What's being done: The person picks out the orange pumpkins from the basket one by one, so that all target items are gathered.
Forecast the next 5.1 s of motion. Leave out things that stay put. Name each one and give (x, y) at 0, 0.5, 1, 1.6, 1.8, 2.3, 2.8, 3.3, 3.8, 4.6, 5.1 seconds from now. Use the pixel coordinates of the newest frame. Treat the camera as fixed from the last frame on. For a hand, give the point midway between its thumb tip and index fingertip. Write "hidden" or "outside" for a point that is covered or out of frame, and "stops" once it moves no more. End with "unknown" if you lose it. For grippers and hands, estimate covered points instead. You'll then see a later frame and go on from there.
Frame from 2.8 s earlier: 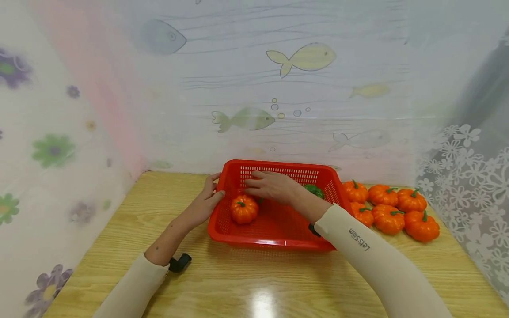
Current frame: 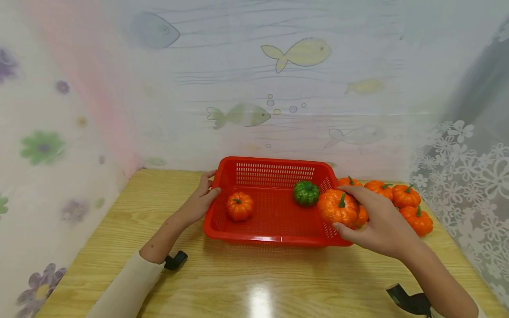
small orange pumpkin: (338, 208) (357, 220) (371, 224) (374, 233) (372, 236) (370, 240) (367, 240) (372, 245) stops
right hand: (332, 207) (353, 220) (368, 226) (364, 236) (360, 238) (357, 242) (359, 237) (356, 213) (321, 196) (257, 191) (241, 201)

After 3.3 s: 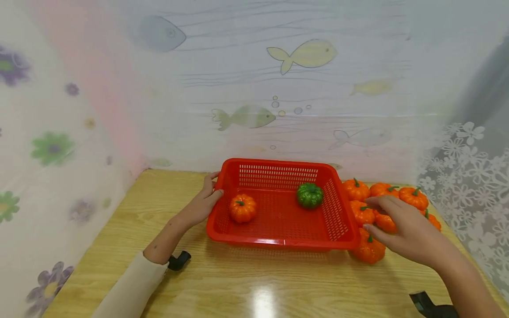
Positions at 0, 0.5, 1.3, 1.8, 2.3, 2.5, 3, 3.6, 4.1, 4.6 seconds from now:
small orange pumpkin: (243, 208) (243, 208) (243, 208) (243, 208) (242, 209) (243, 208) (249, 201) (263, 194) (278, 197) (295, 205)
right hand: (360, 216) (325, 199) (260, 193) (244, 203) (241, 206) (241, 205) (248, 199) (261, 193) (276, 196) (293, 205)

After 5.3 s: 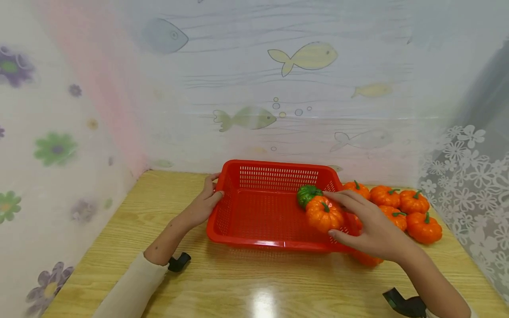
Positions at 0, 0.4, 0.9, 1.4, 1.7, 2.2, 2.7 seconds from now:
small orange pumpkin: (324, 214) (341, 220) (366, 223) (393, 228) (402, 234) (405, 245) (401, 248)
right hand: (323, 214) (340, 220) (366, 225) (393, 231) (400, 235) (403, 245) (398, 248)

